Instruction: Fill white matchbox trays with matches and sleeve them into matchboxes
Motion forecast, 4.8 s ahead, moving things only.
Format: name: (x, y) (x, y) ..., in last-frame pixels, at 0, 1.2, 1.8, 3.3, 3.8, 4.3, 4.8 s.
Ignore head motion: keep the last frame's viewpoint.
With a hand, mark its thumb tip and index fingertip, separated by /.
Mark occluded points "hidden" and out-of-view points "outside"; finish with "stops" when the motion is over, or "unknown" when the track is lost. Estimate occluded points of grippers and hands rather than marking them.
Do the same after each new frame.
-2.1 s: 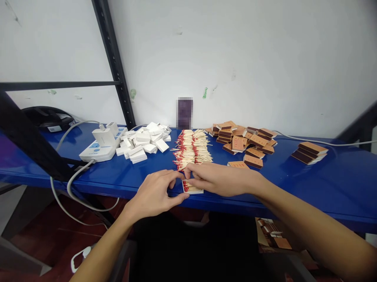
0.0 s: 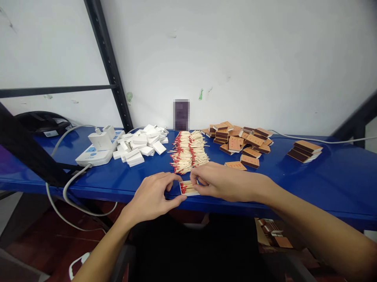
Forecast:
orange matchbox sleeve: (235, 166) (224, 180) (203, 188) (305, 139) (307, 139) (312, 141) (312, 141)
orange matchbox sleeve: (250, 161) (250, 161) (250, 161) (250, 161) (250, 161) (248, 160) (237, 170)
left hand: (185, 195)/(181, 185) (185, 194)/(185, 186) (183, 194)/(185, 180) (182, 193)/(181, 180) (182, 192)/(181, 180) (169, 172)/(168, 166) (157, 150)/(164, 144)
right hand: (196, 187)/(200, 189) (224, 186)/(218, 179) (201, 201)/(199, 188) (297, 141)/(301, 137) (298, 141)/(305, 137) (255, 166)/(248, 161) (243, 175)/(241, 171)

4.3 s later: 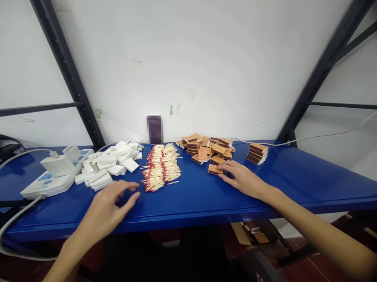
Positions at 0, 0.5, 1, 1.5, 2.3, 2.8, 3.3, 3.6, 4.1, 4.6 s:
orange matchbox sleeve: (216, 169) (206, 179) stops
white matchbox tray: (131, 164) (132, 164) (131, 177) (153, 205) (150, 209) (151, 207) (152, 206) (151, 210) (152, 211) (159, 213)
small bunch of red-tipped matches: hidden hidden hidden hidden hidden (156, 185) (157, 185) (163, 177) (172, 194) (175, 196)
left hand: (138, 193)/(139, 186) (128, 169)/(137, 162) (138, 180)/(128, 170) (162, 214)/(154, 199) (157, 216)/(148, 207) (158, 213)/(149, 203) (159, 213)/(149, 203) (159, 217)/(149, 206) (159, 218)/(150, 206) (167, 220)/(156, 208)
right hand: (220, 175)/(215, 170) (210, 184)/(208, 182) (200, 180)/(198, 180) (165, 190)/(163, 188) (157, 186)/(157, 186) (157, 184)/(156, 186) (156, 183)/(155, 184) (161, 175)/(160, 175) (175, 194)/(175, 196) (184, 193)/(183, 193)

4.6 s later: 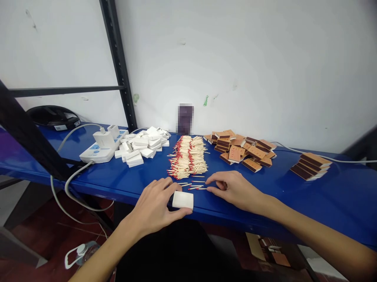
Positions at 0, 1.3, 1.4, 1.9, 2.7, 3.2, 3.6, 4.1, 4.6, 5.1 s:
small bunch of red-tipped matches: (198, 188) (195, 190) (195, 190) (195, 190) (196, 189) (195, 191) (188, 187) (189, 189) (190, 186) (180, 195)
left hand: (190, 209)/(179, 195) (178, 208)/(175, 197) (179, 208)/(176, 195) (178, 208)/(176, 197) (178, 207)/(176, 197) (178, 206)/(176, 196) (178, 207)/(176, 197) (177, 208)/(175, 197) (179, 206)/(176, 196) (183, 204)/(177, 196)
right hand: (208, 188)/(207, 188) (201, 190)/(203, 190) (201, 189)/(201, 187) (191, 181)/(191, 186) (200, 188)/(204, 189) (199, 190)/(201, 190) (191, 188)/(193, 186) (193, 191)/(196, 191) (200, 189)/(200, 191) (183, 201)/(183, 201)

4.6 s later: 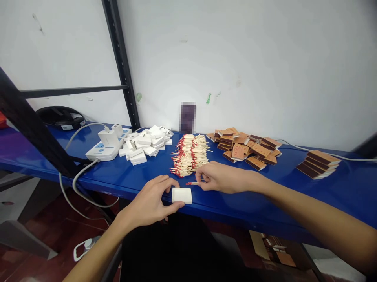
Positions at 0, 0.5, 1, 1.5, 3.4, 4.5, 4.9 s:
small bunch of red-tipped matches: (193, 183) (183, 192) (187, 194) (185, 191) (185, 194) (184, 197) (185, 198)
left hand: (182, 203)/(179, 193) (186, 200)/(180, 193) (189, 201)/(185, 189) (187, 197)/(183, 183) (143, 204)/(148, 195) (179, 201)/(178, 190) (179, 202)/(178, 189)
right hand: (203, 187)/(203, 188) (186, 198)/(186, 197) (207, 178)/(209, 183) (202, 179)/(201, 181) (190, 170)/(191, 172) (193, 173)/(193, 175) (191, 172)/(193, 174)

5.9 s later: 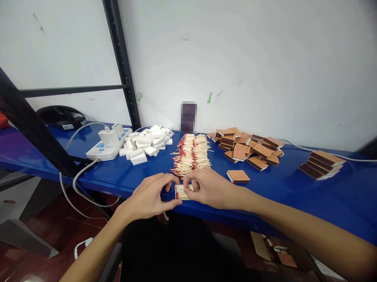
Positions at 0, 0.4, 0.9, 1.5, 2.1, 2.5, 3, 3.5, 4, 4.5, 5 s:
small bunch of red-tipped matches: hidden hidden (189, 179) (193, 182) (193, 183) (193, 182) (193, 182) (183, 191) hidden hidden hidden
small bunch of red-tipped matches: hidden hidden hidden hidden hidden hidden hidden hidden hidden (188, 177) (192, 184)
right hand: (188, 193)/(188, 194) (192, 184)/(190, 186) (192, 178)/(193, 182) (202, 182)/(199, 184) (196, 177)/(189, 181) (194, 183)/(195, 184) (198, 184)/(199, 185) (186, 198)/(186, 198) (189, 193)/(188, 199) (192, 178)/(193, 181) (201, 186)/(200, 187)

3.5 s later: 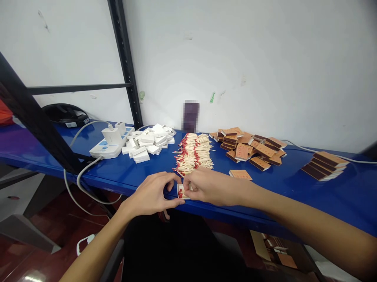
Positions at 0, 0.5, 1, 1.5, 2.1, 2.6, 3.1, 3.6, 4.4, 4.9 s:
white matchbox tray: (186, 192) (186, 190) (186, 195) (186, 195) (187, 193) (186, 192) (186, 190) (180, 180) (183, 190) (183, 192)
small bunch of red-tipped matches: hidden hidden (190, 176) (193, 183) (191, 187) (185, 191) hidden hidden hidden hidden
small bunch of red-tipped matches: hidden hidden hidden hidden hidden hidden (200, 184) (196, 181) (196, 182) (191, 180)
left hand: (183, 201)/(179, 189) (184, 198)/(179, 186) (182, 203)/(178, 190) (182, 203)/(179, 190) (183, 201)/(179, 189) (183, 200)/(178, 187) (183, 197)/(180, 185) (176, 186)/(179, 180) (178, 195)/(180, 187) (178, 198)/(178, 187)
right hand: (188, 196)/(188, 196) (191, 192)/(190, 197) (194, 177)/(195, 180) (202, 185)/(202, 186) (202, 191)/(202, 191) (191, 194)/(191, 195) (207, 181)/(208, 184) (199, 181)/(197, 180) (201, 181)/(203, 185) (192, 181)/(191, 181)

